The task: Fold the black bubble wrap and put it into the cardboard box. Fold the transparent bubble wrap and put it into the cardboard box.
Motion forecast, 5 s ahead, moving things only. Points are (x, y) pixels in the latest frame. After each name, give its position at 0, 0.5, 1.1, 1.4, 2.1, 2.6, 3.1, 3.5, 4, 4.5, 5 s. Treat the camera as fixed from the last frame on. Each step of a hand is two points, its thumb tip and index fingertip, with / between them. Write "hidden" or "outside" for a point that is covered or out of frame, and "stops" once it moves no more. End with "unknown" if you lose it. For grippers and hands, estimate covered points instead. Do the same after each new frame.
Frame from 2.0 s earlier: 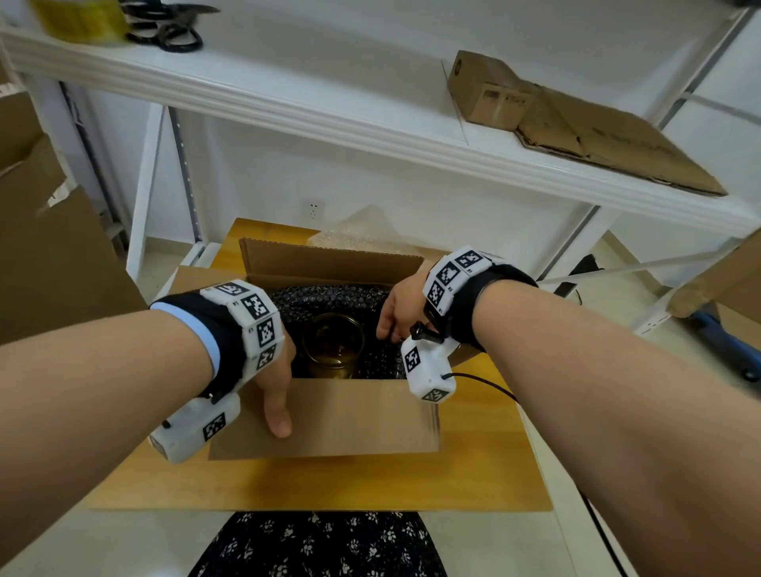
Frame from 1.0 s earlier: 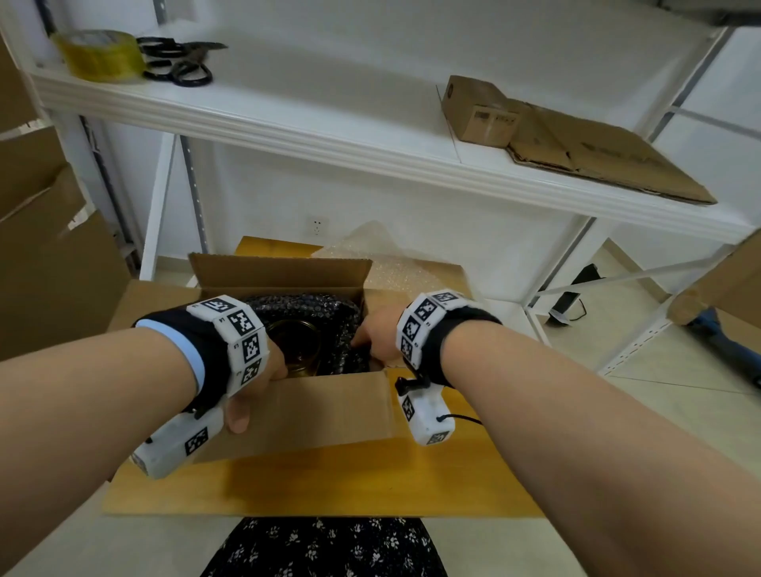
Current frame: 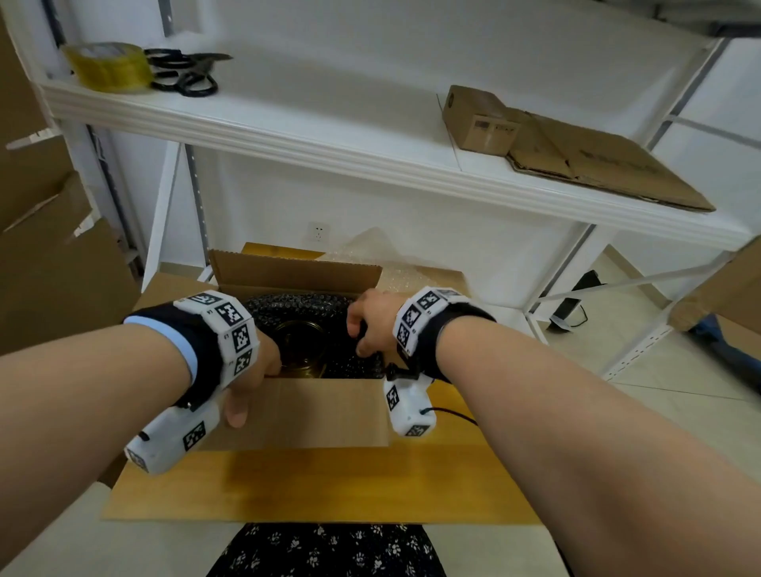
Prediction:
transparent bubble wrap: (383, 256) (383, 256) (383, 256) (383, 256) (493, 187) outside (470, 128) (444, 236) (440, 290) (449, 284) (505, 189)
black bubble wrap: (312, 315) (292, 331) stops
left hand: (252, 418)/(272, 368) (357, 313)/(358, 317) (432, 223)/(433, 234) (422, 225)/(423, 236) (417, 190)/(396, 165) (405, 172)/(334, 149) (383, 84)/(387, 111) (436, 121)/(462, 116) (435, 128)/(463, 107) (447, 121)/(466, 100) (389, 52)/(400, 78)
right hand: (359, 348)/(357, 335) (449, 272)/(442, 274) (435, 332)/(424, 319) (419, 368)/(407, 341) (549, 93)/(553, 93) outside (504, 196)/(521, 211) (515, 71)/(526, 114) (512, 137)/(509, 190) (526, 117)/(519, 163) outside/(578, 43)

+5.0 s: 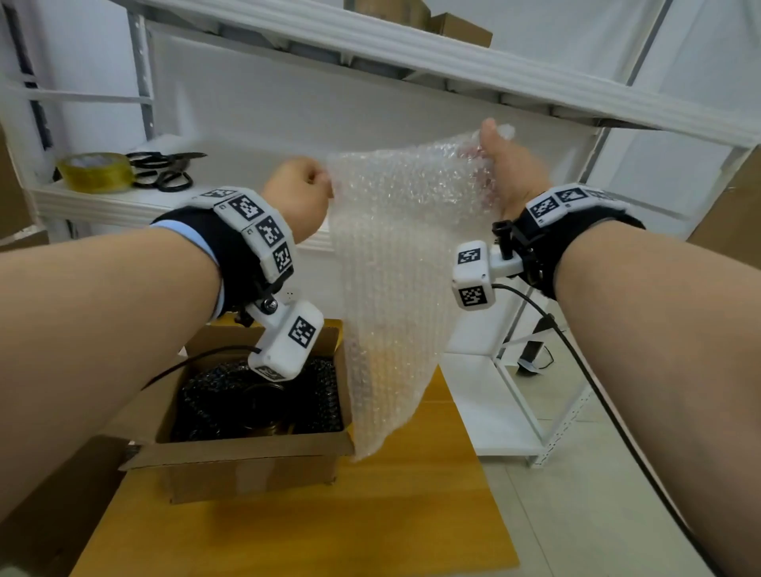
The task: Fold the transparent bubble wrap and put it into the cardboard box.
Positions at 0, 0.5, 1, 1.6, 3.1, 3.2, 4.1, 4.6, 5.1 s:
transparent bubble wrap: (398, 274) (417, 251) (410, 245) (398, 272) (330, 264) (326, 268) (241, 299) (260, 355) (279, 389)
left hand: (323, 173)/(333, 189) (417, 183)/(357, 174) (367, 147)/(336, 139) (398, 198)/(386, 180) (259, 185)/(275, 182) (253, 168)/(252, 156) (180, 238)/(178, 214) (235, 343)/(220, 312) (238, 419)/(245, 392)
right hand: (480, 121)/(464, 157) (500, 116)/(483, 134) (492, 140)/(496, 129) (381, 176)/(395, 166) (379, 234)/(396, 214) (392, 273)/(393, 246) (331, 305)/(340, 299) (324, 361)/(326, 340) (353, 401)/(364, 381)

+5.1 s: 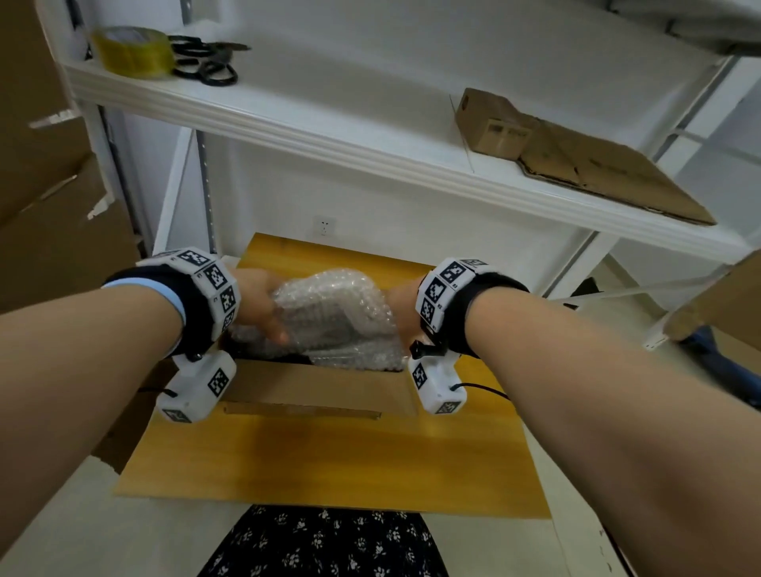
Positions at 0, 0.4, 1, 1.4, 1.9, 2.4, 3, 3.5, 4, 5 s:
transparent bubble wrap: (335, 319) (363, 324) (357, 343) (347, 344) (352, 350) (353, 356) (349, 362) (353, 369) (356, 376) (361, 378)
left hand: (289, 343)/(296, 317) (302, 341)/(328, 308) (302, 339)/(308, 347) (298, 359)/(305, 351) (310, 386)/(311, 347) (286, 366)/(288, 362) (285, 364)/(332, 336) unknown
right hand: (403, 340)/(416, 322) (433, 313)/(442, 309) (401, 369)/(411, 341) (370, 379)/(389, 350) (391, 390)/(393, 364) (394, 364)/(372, 330) (392, 365)/(376, 364) unknown

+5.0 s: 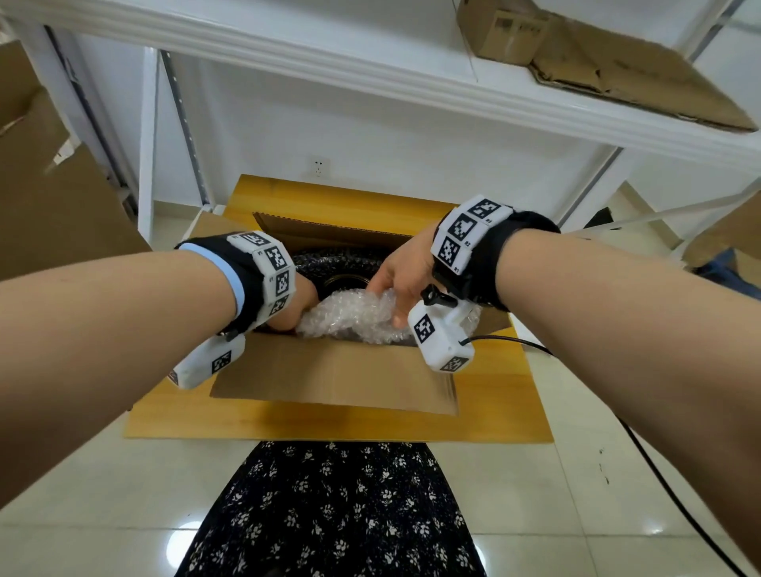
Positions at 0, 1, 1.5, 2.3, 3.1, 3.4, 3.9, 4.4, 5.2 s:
open cardboard box: (342, 321) (342, 322) (340, 322) (340, 318) (347, 303) (348, 299) (347, 301) (338, 303) (334, 304)
transparent bubble wrap: (357, 316) (383, 319) (368, 325) (375, 318) (375, 310) (367, 307) (337, 301) (329, 293) (311, 284)
left hand: (280, 317)/(289, 315) (347, 373)/(361, 324) (351, 370)/(347, 334) (347, 369)/(351, 329) (360, 350)/(362, 313) (327, 342)/(345, 303) (297, 325)/(317, 289) (275, 285)/(300, 259) (280, 311)/(289, 262)
right hand: (395, 312)/(372, 304) (409, 316)/(395, 294) (391, 319)/(371, 308) (405, 326)/(387, 305) (409, 320)/(358, 279) (410, 341)/(389, 297) (351, 319)/(358, 308) (352, 347)/(343, 313) (316, 291)/(318, 272)

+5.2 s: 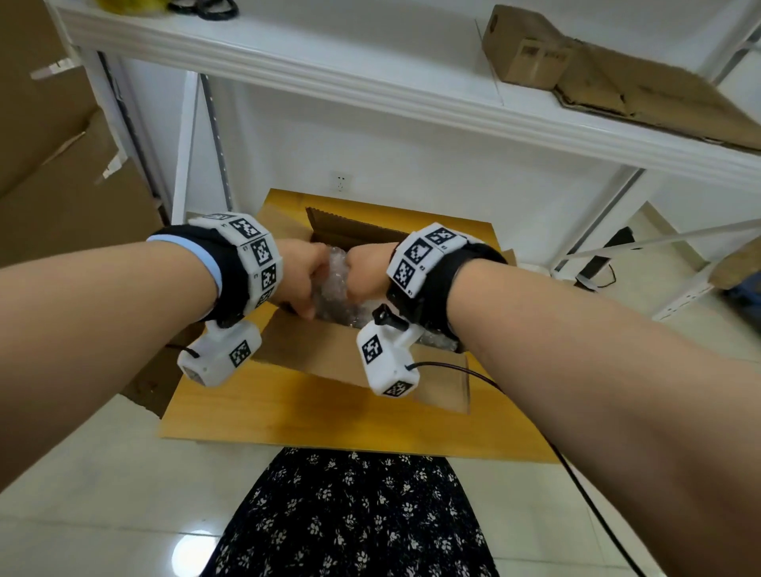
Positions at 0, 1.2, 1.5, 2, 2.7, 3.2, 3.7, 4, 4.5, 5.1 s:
open cardboard box: (363, 315) (371, 314) (375, 311) (372, 302) stops
transparent bubble wrap: (341, 295) (359, 301) (370, 301) (406, 307) (387, 301) (392, 294) (385, 290) (382, 290) (388, 290) (405, 293)
left hand: (312, 320)/(320, 273) (318, 353)/(351, 259) (330, 357)/(351, 263) (363, 355)/(394, 281) (358, 282)/(349, 289) (377, 280)/(352, 269) (381, 281)/(361, 271) (347, 284)/(331, 256) (359, 282)/(372, 261) (348, 300)/(377, 279)
right hand: (347, 302)/(348, 284) (378, 297)/(385, 300) (384, 262)/(393, 272) (436, 302)/(425, 292) (401, 298)/(419, 294) (399, 291)/(417, 261) (398, 269)/(407, 270) (401, 285)/(402, 283) (403, 311)/(387, 273) (417, 271)/(390, 267)

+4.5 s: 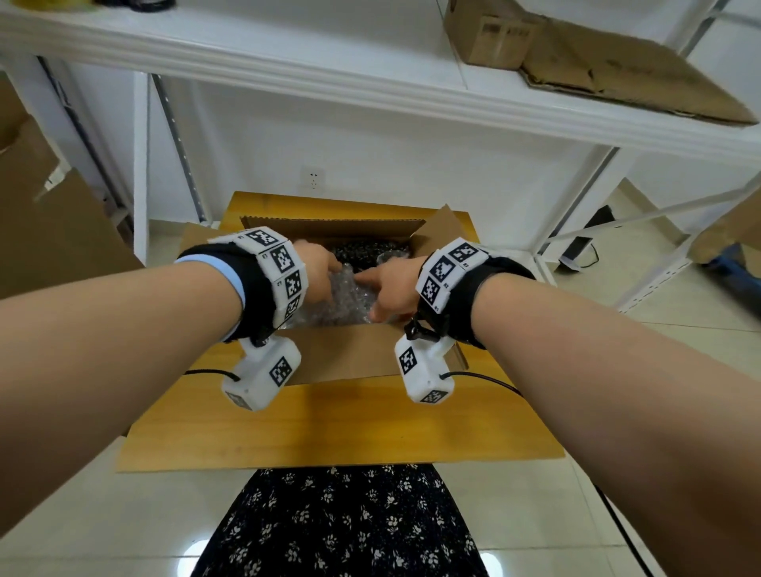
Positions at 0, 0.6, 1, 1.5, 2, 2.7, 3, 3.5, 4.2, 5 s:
transparent bubble wrap: (345, 300) (364, 302) (364, 302) (349, 310) (349, 310) (349, 310) (349, 310) (349, 310) (315, 306) (301, 307)
black bubble wrap: (359, 253) (359, 253) (337, 258) (345, 271) (357, 275) (367, 273) (363, 275) (352, 274) (311, 273) (296, 273)
left hand: (324, 289)/(338, 264) (314, 308)/(345, 283) (312, 309)/(338, 285) (310, 302)/(332, 249) (300, 302)/(332, 269) (304, 307)/(344, 273) (311, 306)/(338, 273) (307, 308)/(337, 272) (278, 297)/(287, 284) (258, 243)/(283, 229)
right hand: (372, 316)/(354, 276) (384, 273)/(356, 270) (376, 262)/(372, 257) (380, 296)/(368, 299) (398, 289)/(381, 265) (402, 283)/(395, 269) (393, 304)/(402, 304) (372, 300)/(372, 256) (359, 316)/(324, 261) (341, 315)/(315, 264)

